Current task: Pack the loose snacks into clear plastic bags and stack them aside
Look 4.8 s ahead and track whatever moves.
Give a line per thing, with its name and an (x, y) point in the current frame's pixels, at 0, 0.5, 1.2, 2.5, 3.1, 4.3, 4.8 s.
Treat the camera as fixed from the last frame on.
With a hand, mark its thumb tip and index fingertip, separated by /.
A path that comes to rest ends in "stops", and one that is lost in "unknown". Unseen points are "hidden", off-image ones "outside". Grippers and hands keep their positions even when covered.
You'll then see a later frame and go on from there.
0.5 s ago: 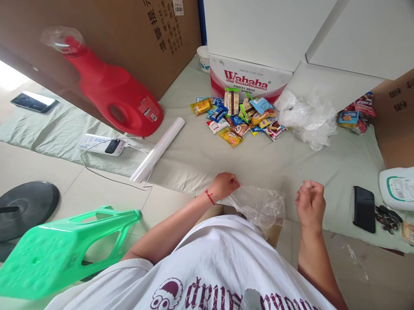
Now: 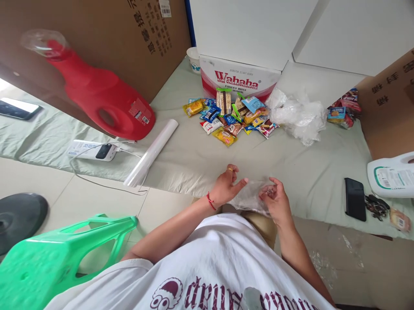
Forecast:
clear plastic wrap sheet: (251, 195) (241, 179) (235, 182) (232, 176) (231, 173) (245, 178) (244, 176)
left hand: (250, 182)/(238, 179) (213, 157)/(210, 164) (211, 172)/(212, 175) (221, 151)/(214, 155) (206, 149)/(201, 142) (222, 170)/(222, 153) (221, 169)/(221, 154)
right hand: (260, 189)/(269, 179) (266, 186)/(274, 178) (254, 167)/(250, 160) (253, 181)/(253, 172) (262, 181)/(261, 175) (261, 149)/(259, 147) (240, 112)/(243, 110)

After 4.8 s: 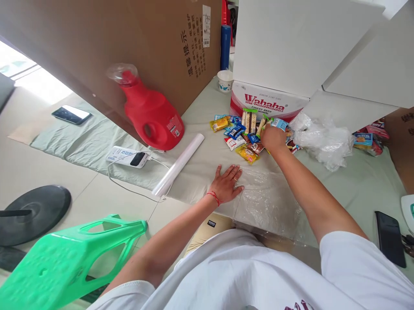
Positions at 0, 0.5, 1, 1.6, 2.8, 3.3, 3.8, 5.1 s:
clear plastic wrap sheet: (267, 196) (266, 197) (264, 198) (264, 198) (265, 205) (269, 206) (266, 202) (267, 200)
green-edged cracker packet: (262, 127) (263, 129) (262, 124) (262, 129) (255, 189) (265, 198) stops
left hand: (243, 187)/(243, 171) (243, 186)/(243, 172) (242, 186)/(243, 172) (242, 186)/(243, 172) (242, 186)/(242, 171) (242, 186)/(242, 171) (243, 182)/(234, 155) (249, 202)/(264, 190)
right hand: (265, 132)/(267, 130) (265, 125)/(271, 129) (260, 128)/(267, 121) (261, 140)/(266, 128) (265, 200)/(259, 185) (273, 206)/(267, 189) (266, 174)/(262, 172) (283, 198)/(277, 198)

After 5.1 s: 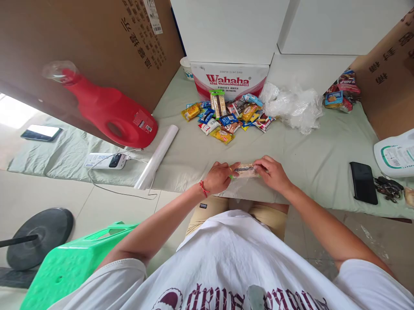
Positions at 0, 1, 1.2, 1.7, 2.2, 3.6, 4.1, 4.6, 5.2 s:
clear plastic wrap sheet: (244, 172) (237, 171) (238, 171) (233, 171) (247, 171) (298, 152) (327, 128) (351, 108) (351, 108)
green-edged cracker packet: (245, 170) (244, 170) (245, 170) (241, 170) (247, 171) (298, 152) (327, 128) (351, 108) (351, 108)
left hand: (228, 178)/(241, 164) (213, 170)/(214, 172) (218, 167)/(212, 164) (215, 170)/(216, 168) (238, 166)/(243, 168) (250, 183)/(259, 178) (217, 170)/(219, 169) (216, 170)/(218, 169) (215, 171)/(219, 172)
right hand: (256, 166)/(252, 168) (254, 164)/(253, 164) (254, 164)/(254, 163) (240, 170)/(234, 165) (251, 166)/(245, 156) (305, 150)/(306, 149) unknown

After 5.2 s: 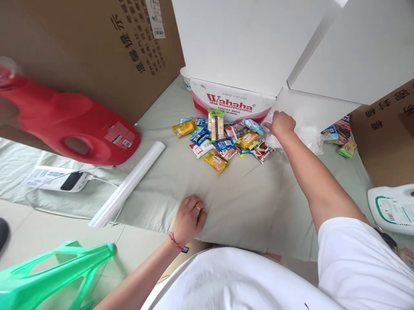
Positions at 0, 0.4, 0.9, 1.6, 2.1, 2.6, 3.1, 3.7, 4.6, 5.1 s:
clear plastic wrap sheet: (272, 121) (276, 142) (218, 213) (228, 209) (243, 220) (233, 213) (242, 226) (242, 216) (239, 219) (236, 220)
left hand: (203, 209)/(207, 210) (205, 208)/(206, 209) (220, 216)/(217, 208) (222, 214)/(219, 209) (242, 231)/(236, 219) (214, 209)/(210, 207) (226, 209)/(219, 209) (220, 201)/(216, 206) (205, 189)/(203, 198) (204, 197)/(202, 194)
right hand: (268, 123)/(273, 118) (280, 142)/(280, 141) (237, 215)/(240, 214) (249, 226)/(250, 223) (241, 227)/(243, 224) (266, 231)/(265, 228) (248, 223)/(248, 222) (268, 235)/(267, 234) (265, 263)/(265, 263) (264, 227)/(266, 225)

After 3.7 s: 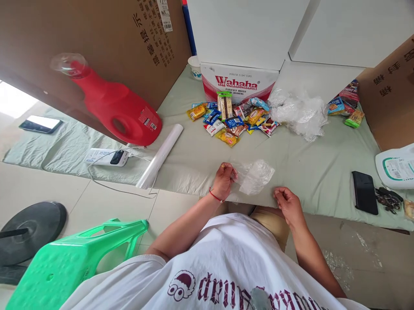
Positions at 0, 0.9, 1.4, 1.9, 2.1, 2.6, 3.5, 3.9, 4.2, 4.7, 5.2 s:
clear plastic wrap sheet: (254, 177) (252, 180) (249, 183) (252, 183) (254, 181) (248, 176) (246, 177) (243, 184) (226, 184) (243, 174) (250, 180)
left hand: (234, 163)/(231, 170) (221, 157)/(220, 165) (220, 166)/(218, 163) (228, 166)/(224, 153) (228, 159)/(227, 164) (230, 161)/(230, 166) (214, 157)/(210, 158) (211, 175)/(210, 177) (197, 165)/(202, 173) (221, 157)/(219, 164) (227, 163)/(229, 157)
right hand: (277, 189)/(277, 191) (276, 212)/(276, 215) (274, 187)/(276, 187) (276, 177)/(274, 178) (279, 175)/(277, 175) (240, 156)/(240, 151) (253, 211)/(246, 209) (281, 192)/(271, 192) (248, 171)/(246, 171) (263, 170)/(263, 172) (272, 171)/(271, 172)

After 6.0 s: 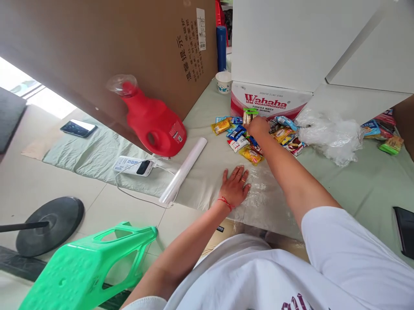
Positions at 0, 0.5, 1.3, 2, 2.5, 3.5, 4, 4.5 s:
clear plastic wrap sheet: (264, 194) (258, 198) (263, 201) (268, 203) (267, 205) (268, 191) (272, 189) (262, 191)
green-edged cracker packet: (250, 115) (244, 117) (265, 192) (265, 194) (264, 197) (272, 198) (275, 198) (270, 198)
right hand: (245, 124)/(257, 121) (240, 121)/(248, 117) (267, 202)/(266, 187) (269, 202)/(268, 191) (269, 206)/(266, 190) (301, 196)/(296, 197) (273, 173)/(273, 164) (281, 200)/(268, 197)

